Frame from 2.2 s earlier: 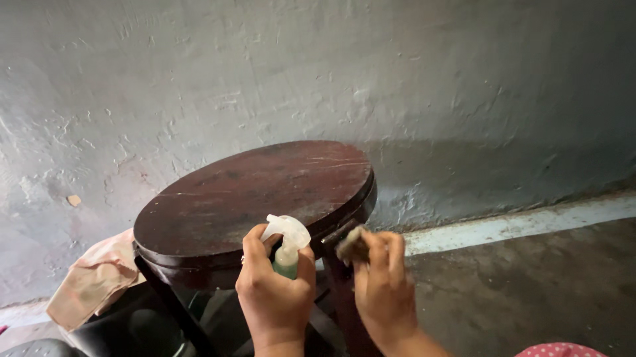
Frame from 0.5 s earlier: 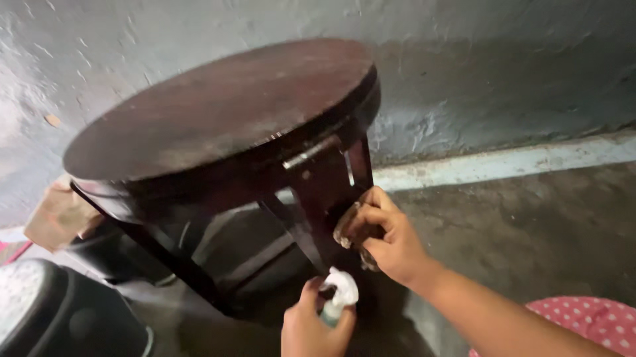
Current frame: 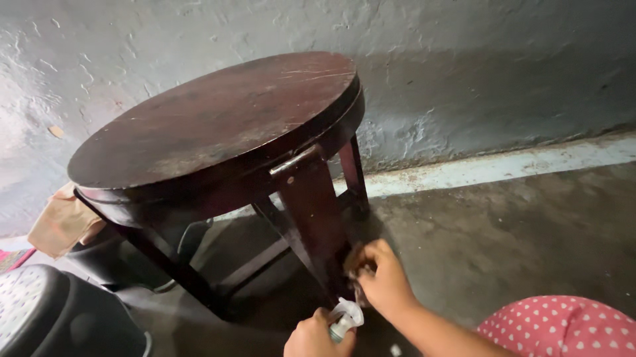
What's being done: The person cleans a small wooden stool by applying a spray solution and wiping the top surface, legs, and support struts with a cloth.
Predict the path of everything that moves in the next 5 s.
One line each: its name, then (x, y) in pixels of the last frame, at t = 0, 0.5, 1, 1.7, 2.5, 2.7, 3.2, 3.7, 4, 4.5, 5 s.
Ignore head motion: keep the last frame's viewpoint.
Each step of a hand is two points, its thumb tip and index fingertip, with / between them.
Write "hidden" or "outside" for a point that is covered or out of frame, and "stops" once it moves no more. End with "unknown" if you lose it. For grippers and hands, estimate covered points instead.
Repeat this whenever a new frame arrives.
green spray bottle with white nozzle: (341, 325) (302, 345) (293, 346) (309, 339) (315, 341) (312, 339) (310, 334) (305, 334) (306, 332) (306, 328) (296, 329)
small brownish cleaning cloth: (357, 268) (319, 267) (341, 277) (361, 286) (378, 261) (384, 284) (308, 220) (388, 287) (369, 256) (357, 281) (338, 291)
left hand: (352, 332)/(333, 318) (315, 338)/(286, 321) (311, 333)/(278, 318) (322, 333)/(297, 311) (334, 331)/(302, 299) (331, 328)/(300, 301) (329, 324)/(297, 295) (322, 324)/(293, 296) (322, 321)/(293, 295) (322, 317)/(296, 298) (311, 320)/(285, 300)
right hand: (361, 274)/(357, 269) (323, 267)/(323, 251) (337, 329)/(334, 318) (369, 272)/(370, 253) (347, 220)/(333, 237) (345, 256)/(340, 274) (313, 174)/(303, 212) (360, 261)/(356, 271) (375, 225)/(364, 225) (348, 306)/(361, 270) (338, 292)/(360, 274)

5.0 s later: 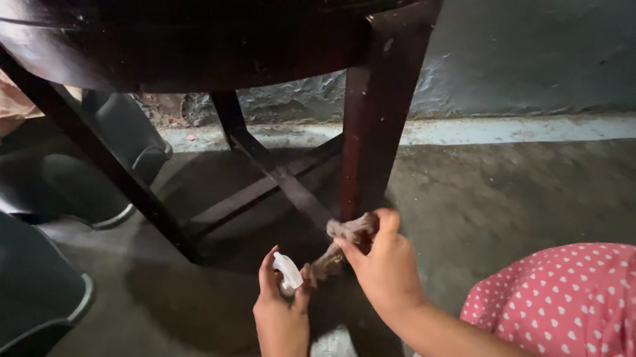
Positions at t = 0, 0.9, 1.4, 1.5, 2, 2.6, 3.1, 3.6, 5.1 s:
dark wooden stool: (237, 77) (237, 77) (237, 77) (237, 77) (237, 77) (237, 77) (237, 77) (237, 77) (254, 95)
green spray bottle with white nozzle: (287, 282) (288, 283) (288, 288) (288, 288) (290, 286) (295, 286) (368, 262) (470, 126) (443, 152)
small brownish cleaning cloth: (345, 240) (359, 265) (350, 281) (346, 278) (362, 268) (375, 265) (412, 154) (485, 168) hidden
left hand: (307, 273)/(274, 248) (309, 269)/(274, 248) (310, 275)/(275, 255) (310, 274)/(276, 254) (313, 274)/(279, 254) (317, 273)/(283, 252) (398, 245)/(363, 212) (506, 103)/(458, 71) (385, 117)/(291, 98)
right hand: (344, 241)/(374, 222) (374, 251)/(382, 241) (367, 269)/(382, 256) (364, 270)/(378, 260) (387, 257)/(384, 240) (384, 240)/(368, 231) (428, 148)/(411, 137) (475, 183)/(441, 156) (424, 153)/(436, 139)

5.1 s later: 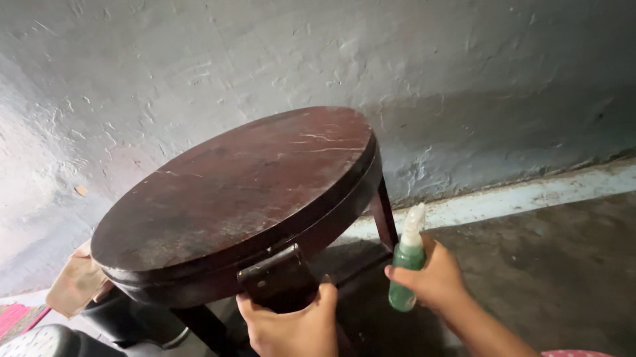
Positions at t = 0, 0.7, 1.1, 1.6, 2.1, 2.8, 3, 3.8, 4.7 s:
dark wooden stool: (253, 243) (214, 239) (212, 245) (203, 252) (211, 251) (227, 248) (227, 244) (216, 240) (216, 240)
green spray bottle with white nozzle: (407, 263) (386, 279) (390, 280) (394, 274) (388, 273) (381, 280) (375, 284) (335, 302) outside
left hand: (320, 276)/(256, 274) (191, 308)/(154, 289) (190, 311)/(125, 314) (186, 288)/(216, 254) (157, 325)/(181, 272) (127, 336)/(141, 293) (110, 307)/(130, 271) (354, 299)/(324, 262) (188, 323)/(197, 310)
right hand: (389, 267)/(401, 250) (373, 295)/(381, 267) (377, 294)/(384, 273) (382, 290)/(382, 262) (376, 287)/(378, 259) (365, 288)/(378, 263) (359, 297)/(372, 260) (334, 329)/(327, 289) (256, 342)/(246, 339)

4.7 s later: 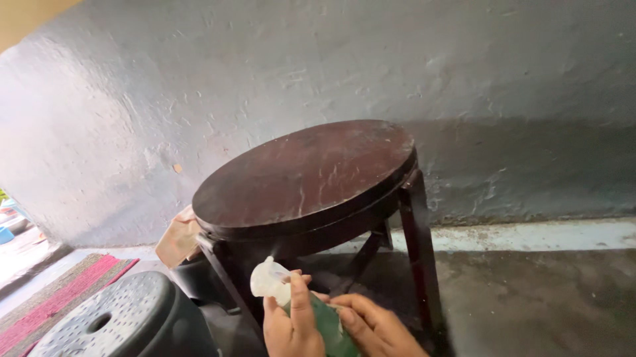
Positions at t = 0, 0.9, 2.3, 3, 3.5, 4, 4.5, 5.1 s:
green spray bottle with white nozzle: (313, 315) (262, 313) (288, 232) (297, 236) (286, 230) (307, 216) (374, 198) (386, 198)
small brownish cleaning cloth: hidden (244, 226) (341, 209) (374, 218) (356, 210) (389, 225) (427, 205) (408, 214)
left hand: (294, 280)/(295, 273) (269, 288)/(258, 282) (305, 210)/(291, 200) (320, 224)/(307, 211) (305, 211)/(298, 205) (333, 199)/(309, 194) (392, 161)/(372, 170) (404, 175)/(383, 176)
right hand: (344, 309)/(331, 307) (253, 226)/(241, 209) (328, 230)/(347, 203) (381, 183)/(415, 167) (324, 242)/(368, 200) (404, 175)/(417, 158) (417, 160)/(415, 159) (416, 178)/(426, 159)

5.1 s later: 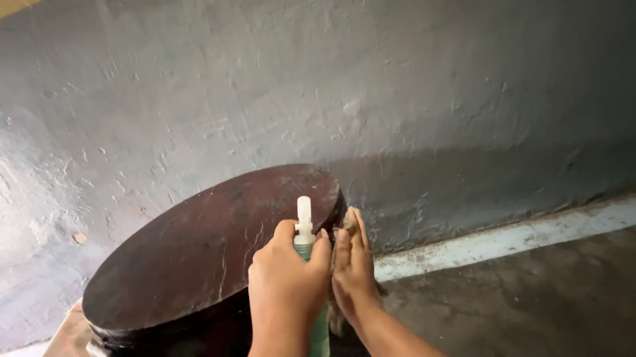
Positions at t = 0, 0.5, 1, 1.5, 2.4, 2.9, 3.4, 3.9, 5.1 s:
green spray bottle with white nozzle: (308, 263) (327, 270) outside outside outside outside outside outside outside
small brownish cleaning cloth: (340, 268) (359, 270) (382, 350) (379, 312) (373, 294) outside outside (372, 318) hidden
left hand: (324, 235)/(304, 236) (339, 249)/(306, 232) (367, 342)/(343, 316) outside/(314, 345) (356, 350)/(340, 339) outside outside outside/(320, 354) outside
right hand: (342, 229)/(351, 204) (338, 280)/(369, 238) (361, 346)/(372, 314) (371, 249)/(342, 259) (393, 275)/(364, 280) (413, 335)/(414, 339) outside (376, 332)/(377, 300) (374, 355)/(385, 323)

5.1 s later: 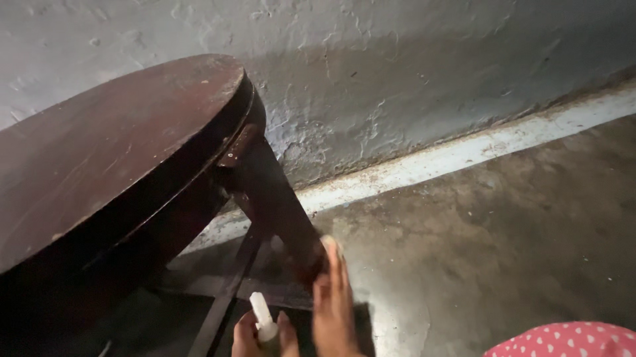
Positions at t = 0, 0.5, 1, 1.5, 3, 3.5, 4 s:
green spray bottle with white nozzle: (265, 327) (261, 328) (261, 340) (259, 339) (257, 336) (257, 322) (267, 297)
small brownish cleaning cloth: hidden (293, 226) (336, 285) (329, 299) (318, 268) (320, 208) (331, 245)
left hand: (282, 316)/(256, 314) (282, 318)/(255, 314) (274, 326)/(250, 326) (275, 323)/(249, 322) (272, 320)/(246, 321) (274, 308)/(248, 303) (283, 276)/(255, 273)
right hand: (323, 284)/(336, 247) (300, 244)/(314, 204) (322, 294)/(346, 256) (323, 312)/(339, 303) (335, 243)/(319, 256) (332, 219)/(328, 202) (337, 241)/(327, 241)

